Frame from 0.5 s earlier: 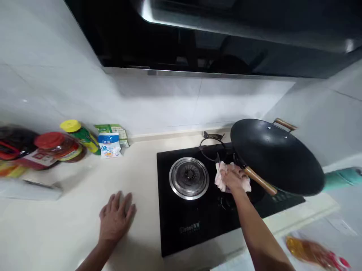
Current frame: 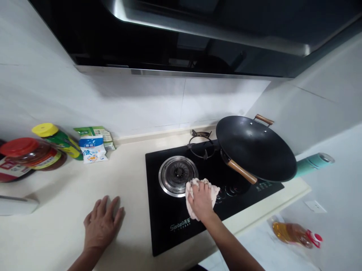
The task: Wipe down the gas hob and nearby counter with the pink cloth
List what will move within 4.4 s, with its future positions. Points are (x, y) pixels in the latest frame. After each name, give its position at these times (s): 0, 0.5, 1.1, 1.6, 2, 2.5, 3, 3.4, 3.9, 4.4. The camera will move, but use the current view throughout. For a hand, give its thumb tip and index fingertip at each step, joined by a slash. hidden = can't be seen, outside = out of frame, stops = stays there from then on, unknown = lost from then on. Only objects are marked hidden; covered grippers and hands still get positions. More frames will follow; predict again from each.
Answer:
pink cloth with purple lettered band: (201, 197) (172, 226) (196, 210) (205, 186) (214, 171) (196, 213) (180, 214) (190, 210) (207, 218) (142, 227)
right hand: (190, 194)/(191, 185) (172, 216)/(168, 207) (213, 198)/(211, 188) (198, 188)/(198, 180) (203, 169)/(206, 164) (184, 225)/(182, 212) (168, 232)/(163, 215) (182, 228)/(177, 215) (194, 229)/(191, 216) (132, 238)/(130, 223)

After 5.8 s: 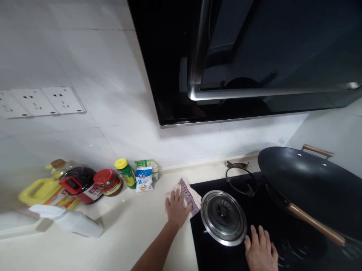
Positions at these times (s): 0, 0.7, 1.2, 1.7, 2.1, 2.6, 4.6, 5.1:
pink cloth with purple lettered band: (183, 199) (179, 207) (169, 236) (162, 229) (166, 211) (158, 260) (174, 270) (183, 237)
left hand: (189, 204)/(183, 191) (184, 219)/(182, 209) (173, 252)/(169, 234) (170, 234)/(161, 217) (173, 216)/(169, 203) outside/(156, 251) outside/(179, 264) (189, 251)/(188, 233)

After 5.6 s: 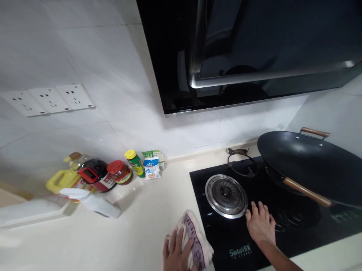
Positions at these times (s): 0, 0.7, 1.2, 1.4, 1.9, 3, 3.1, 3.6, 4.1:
pink cloth with purple lettered band: (189, 242) (147, 244) (165, 229) (172, 223) (201, 248) outside outside outside outside
left hand: (192, 251)/(191, 232) (150, 253)/(149, 234) unknown
right hand: (249, 212)/(253, 204) (249, 213)/(254, 204) (250, 212)/(254, 204) (250, 212)/(254, 204) (251, 212)/(254, 204) (250, 215)/(254, 204) (250, 218)/(253, 206) outside/(248, 255) (270, 260)/(254, 244)

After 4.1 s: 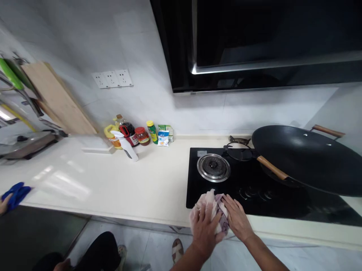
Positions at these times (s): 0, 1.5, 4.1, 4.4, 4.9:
pink cloth with purple lettered band: (209, 215) (179, 215) hidden (199, 190) (200, 196)
left hand: (219, 233)/(219, 215) (178, 229)/(183, 215) unknown

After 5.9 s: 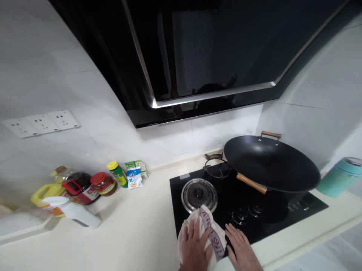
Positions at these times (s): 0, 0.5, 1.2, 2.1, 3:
pink cloth with purple lettered band: (201, 237) (178, 207) (200, 243) (202, 248) (206, 252)
left hand: (208, 245)/(209, 228) (182, 206)/(181, 196) (207, 255)/(208, 235) (165, 253)/(166, 238) (166, 253)/(166, 237)
right hand: (230, 245)/(223, 232) (230, 245)/(222, 231) (230, 246)/(223, 233) (193, 268)/(189, 245) (190, 265)/(190, 246)

